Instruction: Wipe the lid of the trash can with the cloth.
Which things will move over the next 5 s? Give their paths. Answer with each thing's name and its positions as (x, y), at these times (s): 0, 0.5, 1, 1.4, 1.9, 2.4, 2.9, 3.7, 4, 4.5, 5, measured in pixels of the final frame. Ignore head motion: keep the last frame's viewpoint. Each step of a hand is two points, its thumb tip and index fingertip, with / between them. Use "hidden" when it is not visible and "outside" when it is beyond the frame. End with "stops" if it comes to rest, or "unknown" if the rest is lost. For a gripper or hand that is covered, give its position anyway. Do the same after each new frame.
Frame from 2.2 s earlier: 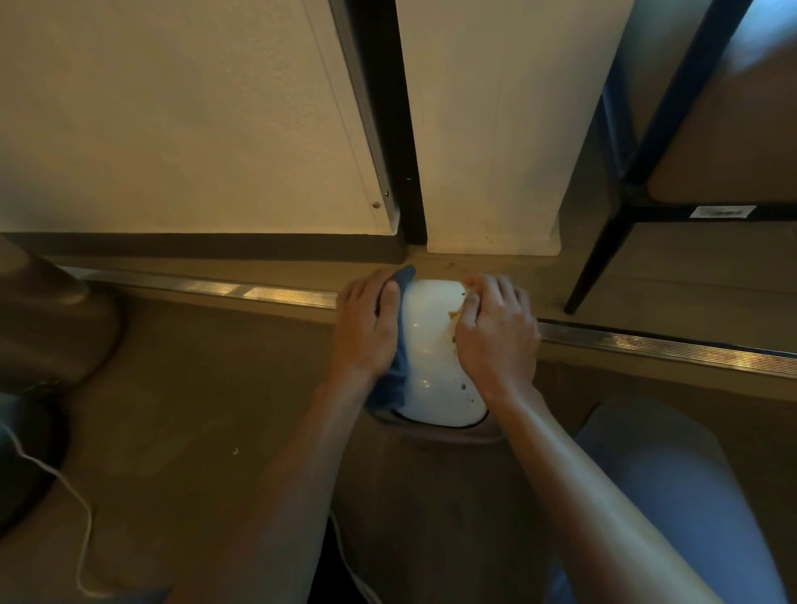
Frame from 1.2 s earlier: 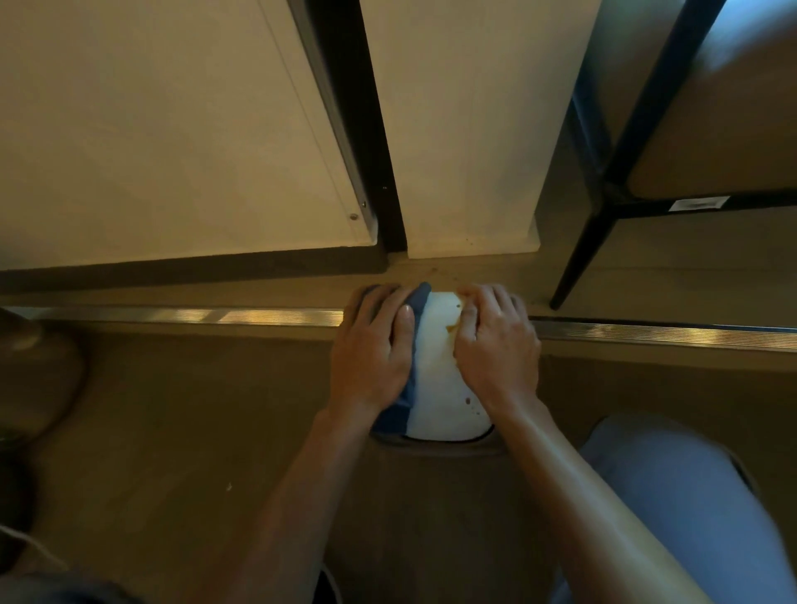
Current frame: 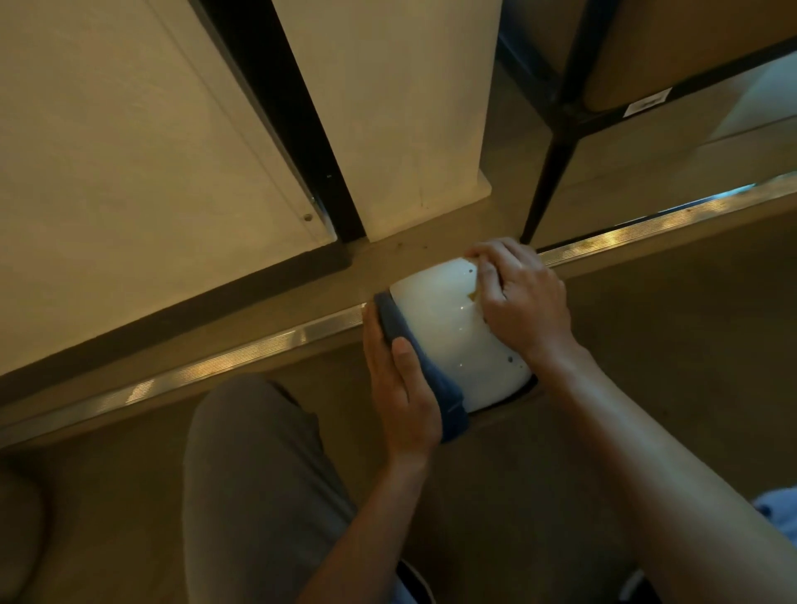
blue cleaning cloth: (421, 367) (406, 338) (413, 333) (414, 306) (432, 314) (438, 318) (428, 324) (417, 337) (413, 334) stops
left hand: (398, 344)/(371, 310) (384, 278)/(400, 279) (421, 302)/(420, 269) (443, 239)/(438, 275) (452, 242)/(451, 271) (449, 259)/(449, 258) (437, 276)/(436, 268) (410, 291)/(413, 276) (393, 279)/(403, 277) (403, 254)/(413, 276) (417, 273)/(418, 263)

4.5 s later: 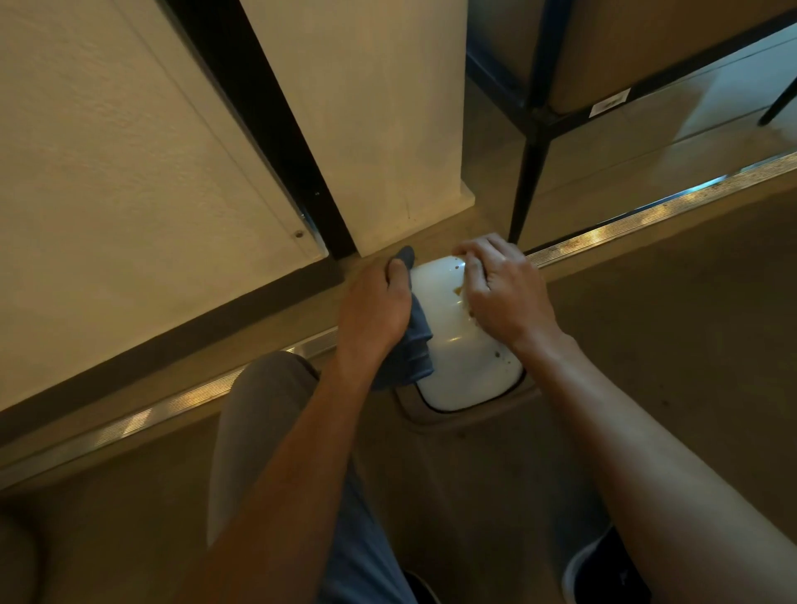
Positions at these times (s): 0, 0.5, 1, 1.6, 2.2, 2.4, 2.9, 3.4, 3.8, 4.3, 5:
blue cleaning cloth: (406, 329) (410, 332) (406, 344) (408, 345) (413, 352) (402, 322) (416, 318) (428, 323) (427, 325) (422, 337) (457, 318)
left hand: (392, 260)/(404, 280) (407, 276)/(407, 268) (412, 329)/(398, 285) (410, 329)/(395, 286) (390, 312)/(378, 285) (374, 262)/(389, 270) (414, 252)/(416, 250) (417, 260)/(414, 256) (414, 266)/(408, 257) (425, 311)/(405, 266) (447, 251)/(445, 215)
right hand: (470, 254)/(455, 252) (471, 255)/(454, 253) (470, 257)/(454, 254) (472, 254)/(452, 252) (471, 255)/(453, 254) (473, 253)/(455, 250) (472, 254)/(454, 251) (472, 254)/(454, 252) (472, 254)/(455, 254) (483, 240)/(461, 235) (501, 236)/(500, 212)

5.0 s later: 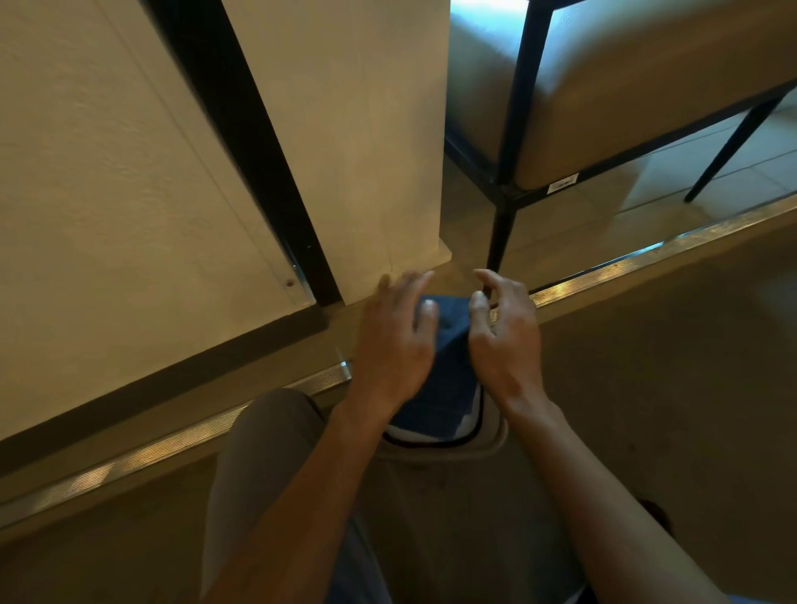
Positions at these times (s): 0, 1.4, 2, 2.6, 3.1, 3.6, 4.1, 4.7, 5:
blue cleaning cloth: (441, 364) (464, 350) (462, 350) (458, 351) (457, 350) (462, 358) (479, 385) (475, 372) (487, 396)
left hand: (432, 302)/(429, 271) (390, 321)/(400, 302) stops
right hand: (478, 291)/(476, 270) (443, 308)/(434, 300) (436, 291)/(444, 312) (446, 294)/(450, 310) (444, 294)/(445, 309) (455, 321)/(459, 300) (477, 379)/(506, 347) (458, 375)/(499, 325) (459, 414)/(515, 353)

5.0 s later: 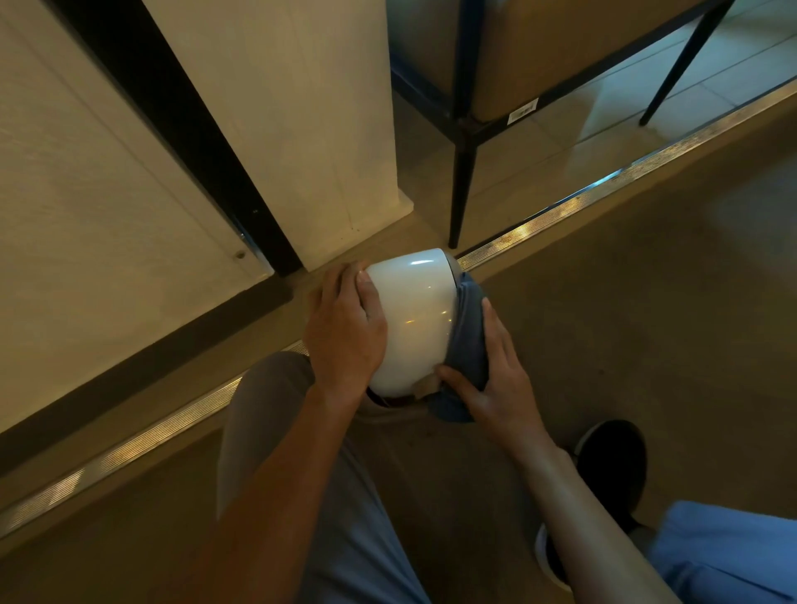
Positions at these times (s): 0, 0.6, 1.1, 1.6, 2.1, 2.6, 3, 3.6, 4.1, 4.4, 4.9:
blue cleaning cloth: (466, 346) (434, 303) (427, 284) (454, 333) (455, 329) (475, 345) (462, 314) (468, 324) (440, 385) (410, 396) (464, 378)
right hand: (440, 368)/(490, 299) (424, 261)/(441, 241) (401, 232)/(416, 254) (448, 330)/(483, 291) (454, 313)/(475, 266) (461, 351)/(495, 296) (456, 291)/(467, 250) (464, 345)/(478, 298) (450, 423)/(441, 375) (417, 422)/(407, 382) (491, 365)/(482, 320)

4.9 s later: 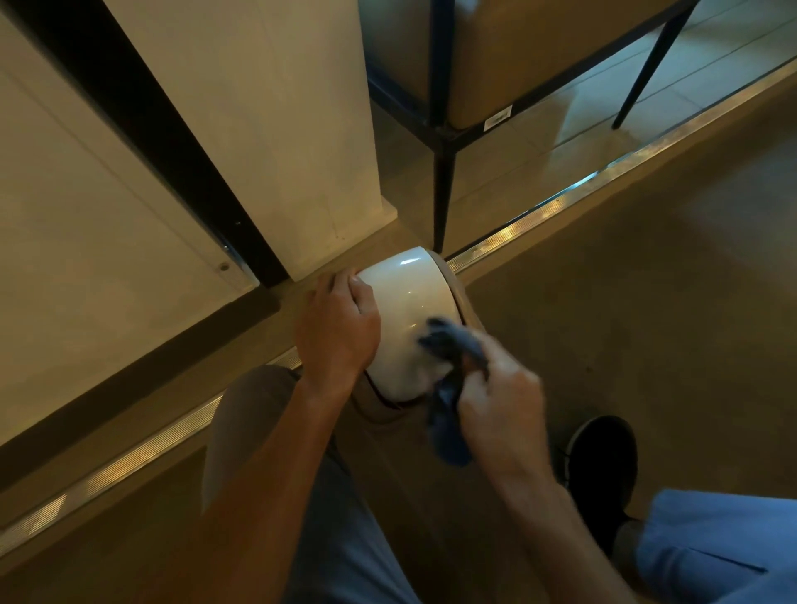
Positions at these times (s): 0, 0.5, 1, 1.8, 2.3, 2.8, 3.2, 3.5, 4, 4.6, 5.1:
blue cleaning cloth: (451, 380) (438, 288) (428, 290) (433, 294) (447, 300) (456, 330) (434, 289) (443, 297) (436, 296) (444, 293) (438, 295)
right hand: (476, 366)/(466, 321) (413, 259)/(405, 239) (413, 255)/(394, 248) (409, 238)/(412, 255) (437, 253)/(424, 244) (457, 324)/(472, 286) (396, 241)/(405, 258) (441, 283)/(434, 257) (421, 244)/(418, 254) (417, 248)/(407, 252) (404, 248)/(408, 262)

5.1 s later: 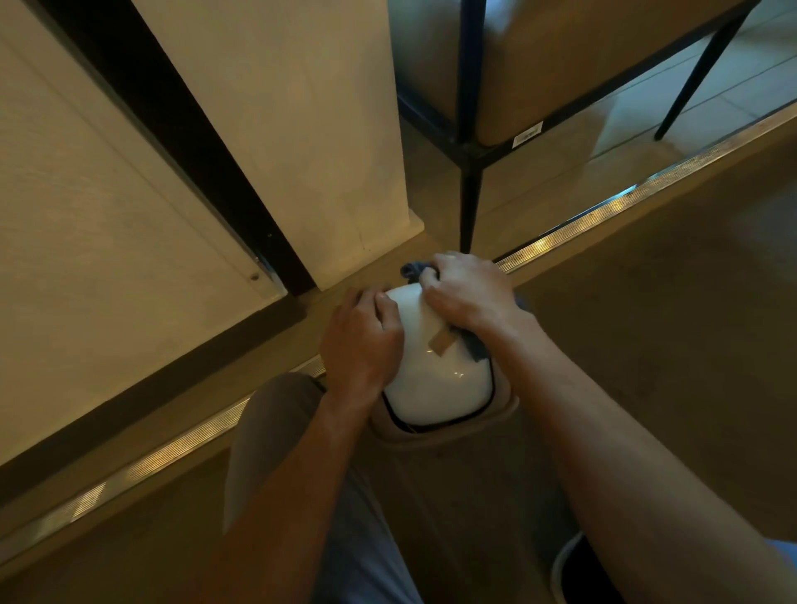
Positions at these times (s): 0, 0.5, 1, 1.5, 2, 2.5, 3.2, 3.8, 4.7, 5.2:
blue cleaning cloth: (458, 314) (483, 331) (470, 310) (468, 314) (456, 307) (459, 307) (458, 295) (455, 305) (463, 303) (479, 316)
right hand: (426, 266)/(429, 279) (490, 321)/(489, 298) (448, 263)/(435, 265) (447, 269)/(434, 267) (442, 284)/(436, 270) (440, 266)/(434, 273) (445, 281)/(433, 268) (435, 261)/(439, 277) (444, 269)/(426, 268) (469, 268)/(454, 267)

